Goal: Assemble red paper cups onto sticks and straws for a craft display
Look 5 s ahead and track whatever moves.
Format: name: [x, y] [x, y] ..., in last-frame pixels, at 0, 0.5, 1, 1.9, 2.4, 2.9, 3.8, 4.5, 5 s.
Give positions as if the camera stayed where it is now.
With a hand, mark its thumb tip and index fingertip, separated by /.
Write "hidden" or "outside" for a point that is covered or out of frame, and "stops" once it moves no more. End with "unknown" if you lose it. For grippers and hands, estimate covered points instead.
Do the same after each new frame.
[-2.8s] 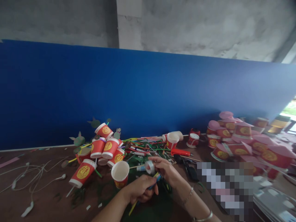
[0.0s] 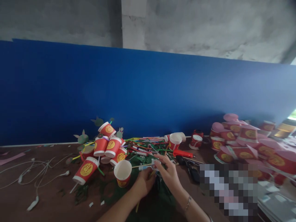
bundle of yellow, blue and pink straws: [145, 187] [145, 188] [144, 188] [144, 187] [144, 187] [144, 186] [145, 184] [147, 180] [147, 183]
left hand: [158, 175]/[159, 173] [156, 169]/[156, 177] unknown
right hand: [155, 161]/[154, 156] [155, 162]/[153, 157] [156, 166]/[151, 161] [158, 165]/[153, 161] [158, 166]/[153, 160] [156, 167]/[152, 159] [156, 170]/[151, 161] [158, 165]/[155, 159] [157, 168]/[153, 160]

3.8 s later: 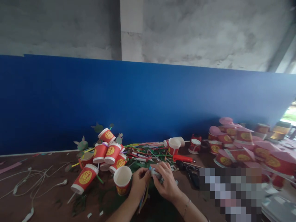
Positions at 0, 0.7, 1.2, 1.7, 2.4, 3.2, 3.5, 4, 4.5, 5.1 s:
left hand: [152, 170]/[152, 173] [149, 167]/[149, 169] [152, 170]/[153, 170] [153, 172]/[155, 175] [152, 170]/[153, 178] [148, 166]/[148, 170] [148, 166]/[148, 169] [148, 164]/[148, 170] [148, 165]/[149, 171] [151, 166]/[149, 171]
right hand: [155, 175]/[150, 166] [157, 170]/[154, 164] [157, 173]/[152, 165] [154, 175]/[151, 167] [156, 174]/[153, 167] [159, 172]/[156, 166] [159, 171]/[156, 165] [159, 169]/[156, 164] [157, 167]/[154, 164] [163, 189]/[165, 185]

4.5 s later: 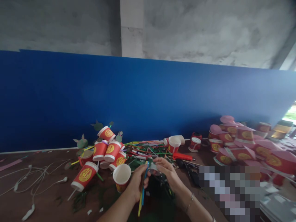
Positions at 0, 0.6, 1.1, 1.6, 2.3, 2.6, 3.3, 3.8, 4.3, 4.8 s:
bundle of yellow, blue and pink straws: [143, 187] [141, 187] [150, 173] [146, 168] [144, 167] [143, 167] [143, 180] [145, 183] [146, 182] [145, 179]
small roll of clear tape: [154, 168] [151, 170] [155, 181] [146, 179] [143, 177] [143, 176] [148, 170] [152, 164] stops
black-handled scissors: [162, 182] [161, 179] [169, 177] [166, 175] [162, 172] [161, 172] [161, 166] [164, 168] [163, 163] [160, 167]
left hand: [148, 164]/[148, 169] [151, 165]/[149, 169] [154, 173]/[154, 175] [144, 169]/[144, 170] [144, 168]/[144, 168] [143, 166]/[143, 166] [146, 155]/[145, 155] [146, 158]/[144, 158] [147, 158]/[143, 153] [144, 156]/[142, 151]
right hand: [157, 165]/[154, 163] [163, 187]/[165, 183] [176, 182]/[167, 177] unknown

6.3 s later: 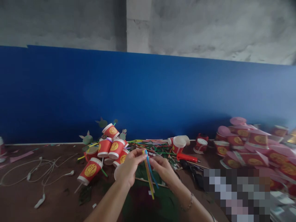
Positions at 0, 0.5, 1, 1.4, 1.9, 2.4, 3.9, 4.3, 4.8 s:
bundle of yellow, blue and pink straws: [150, 173] [151, 182] [150, 177] [151, 172] [157, 164] [155, 163] [154, 171] [147, 162] [152, 166]
left hand: [148, 155]/[146, 151] [149, 154]/[147, 160] [148, 155]/[147, 158] [150, 155]/[150, 157] [155, 165]/[159, 155] [154, 160]/[159, 157] [153, 156]/[160, 155] [145, 149]/[148, 148] [153, 154]/[156, 155]
right hand: [149, 159]/[148, 166] [145, 167]/[148, 176] [144, 171]/[148, 176] [146, 166]/[148, 167] [156, 155]/[156, 159] [158, 152]/[156, 156] [149, 164]/[153, 173] [154, 173]/[154, 166] [157, 155]/[156, 155]

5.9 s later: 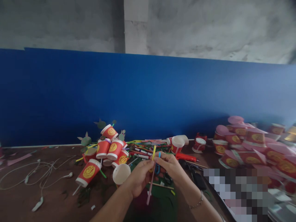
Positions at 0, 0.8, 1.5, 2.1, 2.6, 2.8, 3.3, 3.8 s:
bundle of yellow, blue and pink straws: [154, 168] [147, 169] [146, 168] [148, 167] [148, 168] [149, 169] stops
black-handled scissors: [166, 176] [164, 168] [170, 161] [166, 163] [168, 165] [168, 161] [165, 169] [167, 174]
left hand: [158, 160]/[160, 166] [153, 162]/[154, 161] [149, 153]/[154, 162] [153, 158]/[155, 169] [154, 158]/[156, 169] [153, 158]/[156, 168] [151, 156]/[157, 163] [153, 156]/[158, 167]
right hand: [153, 157]/[154, 166] [170, 178]/[167, 170] [167, 165]/[165, 157] [161, 172]/[161, 163] [162, 171]/[162, 168] [164, 166]/[163, 162] [169, 167]/[169, 170] [152, 158]/[153, 169]

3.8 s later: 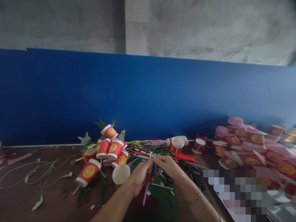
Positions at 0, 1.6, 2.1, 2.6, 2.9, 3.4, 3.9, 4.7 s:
bundle of yellow, blue and pink straws: [150, 170] [154, 164] [149, 157] [143, 165] [137, 173] stops
red paper cup with white inside: [121, 175] [121, 175] [122, 177] [132, 177] [133, 179] [131, 176] stops
right hand: [152, 158]/[153, 169] [156, 152]/[155, 158] [155, 148]/[151, 148] [143, 165]/[138, 164] [137, 174]/[131, 172] stops

